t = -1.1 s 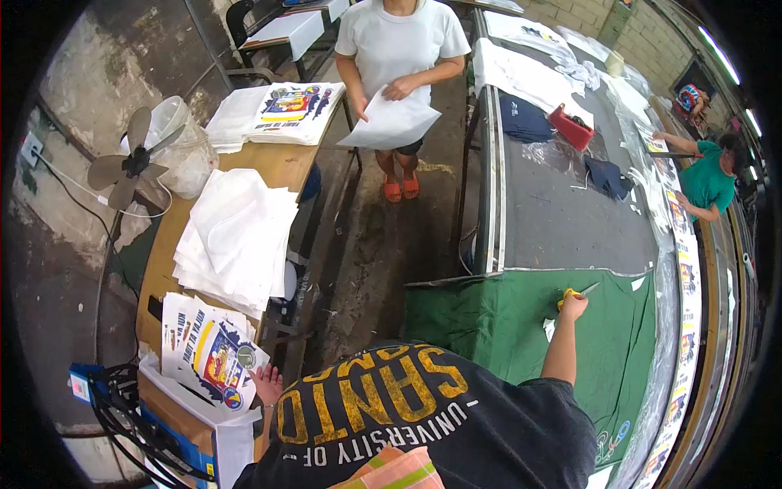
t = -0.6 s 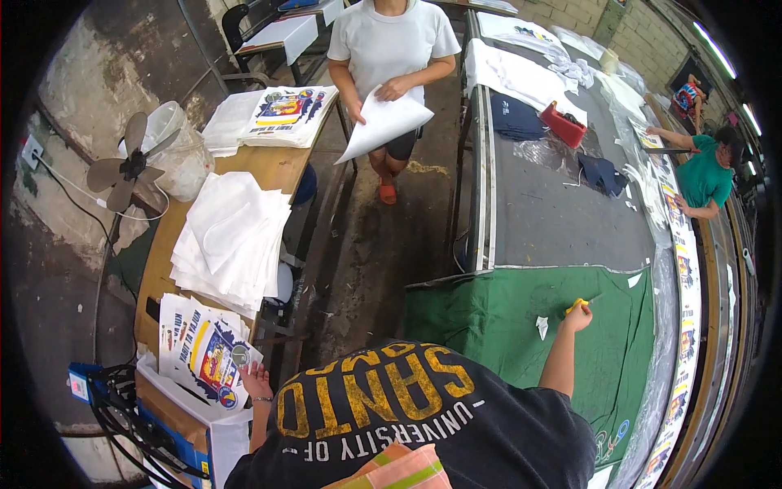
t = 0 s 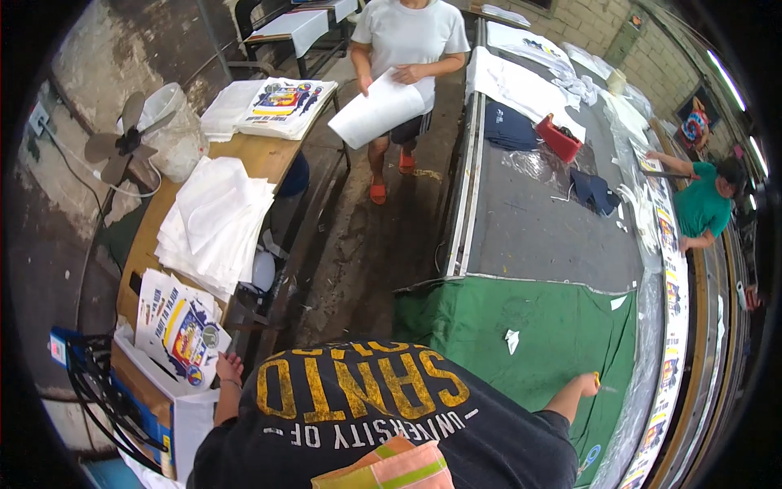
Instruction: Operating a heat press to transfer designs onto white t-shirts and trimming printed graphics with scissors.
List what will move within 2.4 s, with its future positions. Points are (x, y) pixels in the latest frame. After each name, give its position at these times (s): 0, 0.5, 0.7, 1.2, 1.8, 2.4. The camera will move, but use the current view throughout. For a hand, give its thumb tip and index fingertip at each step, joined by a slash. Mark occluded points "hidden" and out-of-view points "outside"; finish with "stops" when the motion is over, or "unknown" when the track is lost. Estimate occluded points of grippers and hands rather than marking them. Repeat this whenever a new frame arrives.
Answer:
left hand: (217, 348)/(226, 349) (217, 341)/(222, 341) (210, 345)/(215, 345) (204, 345)/(211, 346) (218, 356)/(238, 354) (205, 331)/(210, 330)
right hand: (596, 376)/(595, 378) (609, 370)/(607, 375) (610, 330)/(612, 330) (519, 405)/(436, 404) outside (294, 159)/(302, 143)

